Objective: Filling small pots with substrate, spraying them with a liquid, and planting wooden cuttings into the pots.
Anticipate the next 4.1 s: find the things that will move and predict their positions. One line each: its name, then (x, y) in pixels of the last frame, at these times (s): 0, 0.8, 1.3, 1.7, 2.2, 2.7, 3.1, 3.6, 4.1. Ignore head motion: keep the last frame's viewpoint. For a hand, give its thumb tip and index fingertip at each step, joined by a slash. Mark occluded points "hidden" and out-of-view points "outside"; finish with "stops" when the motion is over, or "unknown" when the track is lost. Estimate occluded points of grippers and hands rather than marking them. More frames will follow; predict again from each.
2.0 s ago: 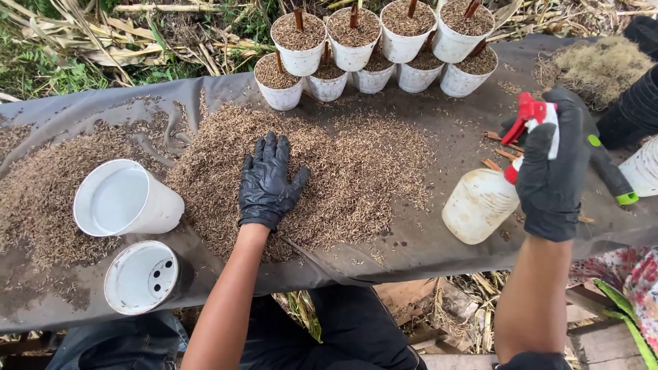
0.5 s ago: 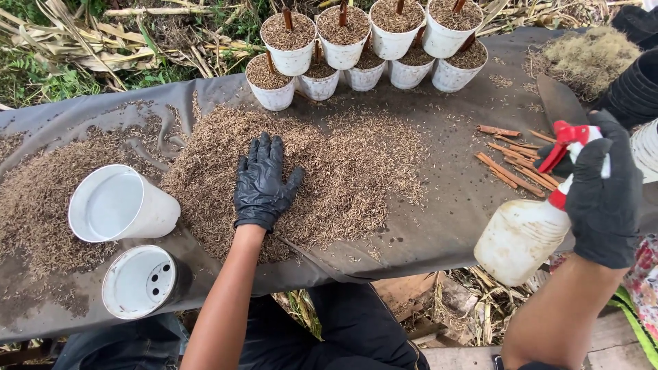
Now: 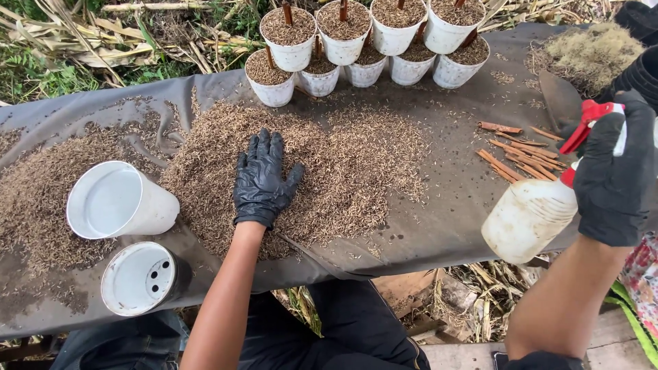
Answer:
white spray bottle with red trigger: (540, 209) (515, 205) (472, 188) (457, 194) (443, 152) (430, 135) (422, 174) (386, 148) (373, 131)
right hand: (609, 117)/(608, 100) (560, 117)/(555, 105) (502, 96)/(495, 92) (465, 102)/(456, 92) (443, 54)/(442, 59) (416, 37)/(427, 38) (401, 82)/(399, 74) (366, 52)/(373, 55) (339, 42)/(351, 33)

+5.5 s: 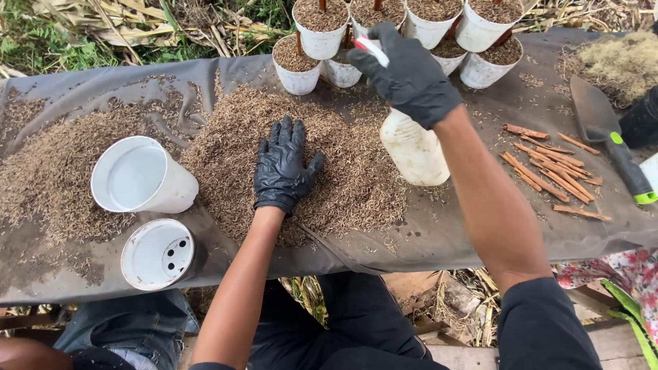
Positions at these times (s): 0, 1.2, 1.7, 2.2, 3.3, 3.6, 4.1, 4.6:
white spray bottle with red trigger: (411, 136) (528, 136) (569, 77) (561, 73) (568, 75) stops
white plastic pot: (143, 178) (143, 178) (143, 178) (143, 178) (143, 178) (143, 178) (147, 162) (397, 128)
left hand: (323, 154)/(300, 121) (261, 127)/(264, 143) (267, 142)/(266, 144) (294, 156)/(276, 130) (184, 193)/(139, 173) (173, 234)/(100, 199) (134, 176)/(120, 182) (386, 158)/(373, 142)
right hand: (355, 55)/(364, 44) (541, 107)/(550, 102) (594, 39)/(611, 39) (583, 35)/(603, 36) (450, 160)/(459, 156) (437, 182)/(438, 170) (442, 189)/(444, 174) (420, 157)/(439, 113)

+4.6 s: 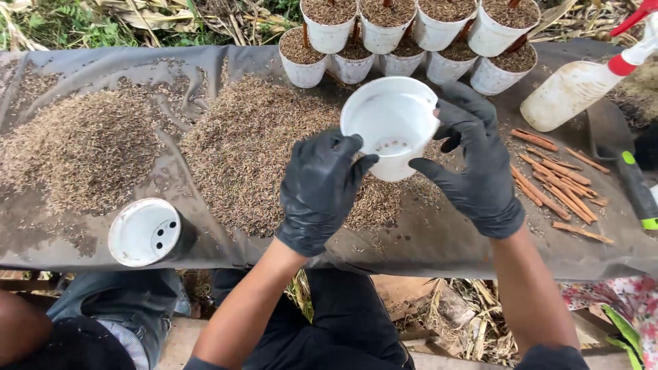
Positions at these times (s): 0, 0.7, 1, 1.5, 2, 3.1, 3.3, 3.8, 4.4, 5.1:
white plastic pot: (391, 126) (458, 123) stops
brown husk substrate: (272, 154) (272, 154) (272, 154) (272, 154) (272, 154) (314, 127) (323, 125) (332, 130) (343, 123) (429, 75)
left hand: (373, 155)/(360, 137) (295, 177)/(286, 154) (279, 188)/(251, 150) (262, 182)/(228, 148) (260, 144)/(238, 116) (312, 114)/(305, 107) (319, 114)/(313, 108) (335, 117)/(324, 104) (342, 103)/(344, 90) (410, 63)/(418, 46)
right hand: (410, 158)/(430, 113) (496, 159)/(503, 131) (612, 184)/(618, 177) (570, 191)/(566, 190) (360, 166)/(372, 135) (313, 123)/(325, 107) (322, 123)/(336, 110) (344, 116)/(349, 106) (364, 102)/(364, 91) (468, 58)/(460, 39)

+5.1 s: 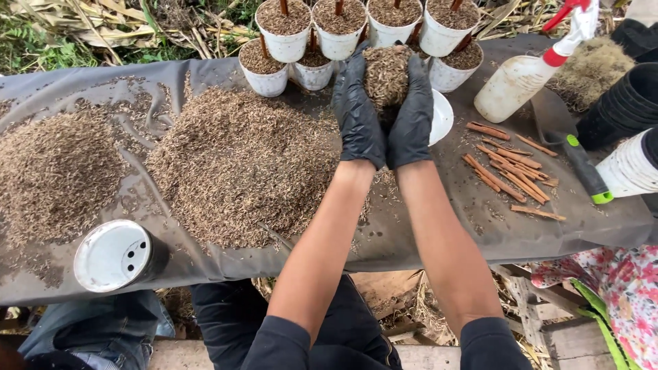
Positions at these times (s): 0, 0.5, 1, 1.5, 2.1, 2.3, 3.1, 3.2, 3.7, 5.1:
white plastic pot: (440, 118) (440, 118) (440, 118) (440, 118) (440, 118) (440, 118) (395, 117) (385, 117) (332, 119) (319, 119)
brown husk substrate: (387, 77) (417, 89) (420, 108) (248, 168) (248, 168) (248, 168) (248, 168) (248, 168) (248, 168) (287, 165)
left hand: (363, 67)/(370, 51) (390, 70)/(399, 53) (391, 65)/(408, 46) (406, 69)/(411, 55) (367, 94)/(364, 91) (356, 101)/(358, 99) (312, 128)/(301, 118) (303, 129)/(289, 115) (304, 149)/(290, 135) (257, 146)/(259, 136)
right hand: (413, 61)/(406, 43) (453, 69)/(450, 54) (458, 65)/(452, 53) (437, 69)/(430, 63) (442, 88)/(451, 85) (458, 94)/(462, 92) (427, 103)/(429, 102) (418, 102)/(418, 101) (370, 100)/(369, 97) (283, 152)/(277, 140)

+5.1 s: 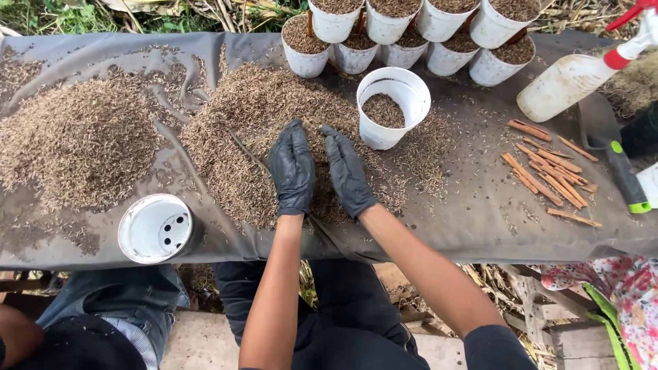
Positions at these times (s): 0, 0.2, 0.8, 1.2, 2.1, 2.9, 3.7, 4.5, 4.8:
brown husk substrate: (316, 149) (309, 150) (314, 134) (309, 121) (401, 58) (415, 68) (273, 161) stops
left hand: (299, 129)/(299, 119) (294, 127)/(304, 118) (316, 121)/(311, 107) (315, 115)/(314, 101) (385, 56)/(387, 43) (392, 51)/(399, 38) (389, 65)/(383, 34) (306, 95)/(305, 80) (282, 115)/(270, 103)
right hand: (328, 137)/(320, 124) (319, 132)/(312, 121) (323, 116)/(319, 105) (315, 100)/(319, 90) (404, 46)/(401, 33) (401, 41)/(394, 44) (414, 51)/(403, 44) (462, 115)/(455, 119) (385, 179)/(387, 161)

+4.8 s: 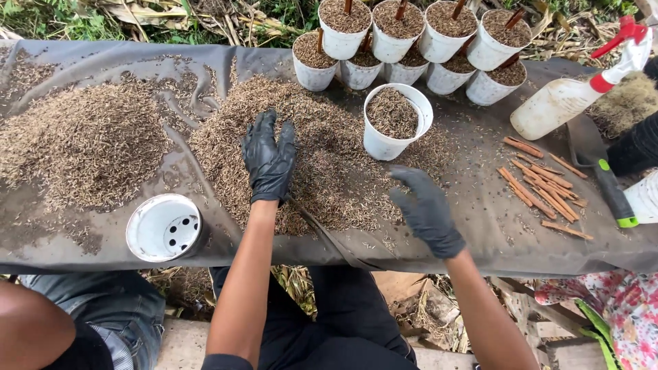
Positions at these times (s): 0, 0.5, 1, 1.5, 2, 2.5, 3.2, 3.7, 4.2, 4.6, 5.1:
brown husk substrate: (303, 164) (303, 164) (303, 164) (314, 137) (328, 138) (338, 136) (344, 140) (342, 132) (349, 119) (360, 112) (435, 74)
left hand: (289, 124)/(278, 113) (302, 106)/(302, 92) (293, 101)/(291, 90) (308, 109)/(309, 97) (310, 114)/(311, 104) (312, 115)/(315, 109) (309, 105)/(309, 100) (301, 106)/(301, 103) (303, 100)/(302, 98) (312, 93)/(309, 90) (352, 61)/(346, 59)
right hand: (388, 188)/(389, 171) (300, 195)/(304, 152) (300, 154)/(319, 111) (291, 181)/(305, 121) (297, 163)/(309, 120) (319, 128)/(316, 110) (332, 117)/(320, 106) (322, 112)/(312, 103) (312, 103)/(310, 95) (314, 93)/(313, 86) (351, 56)/(353, 51)

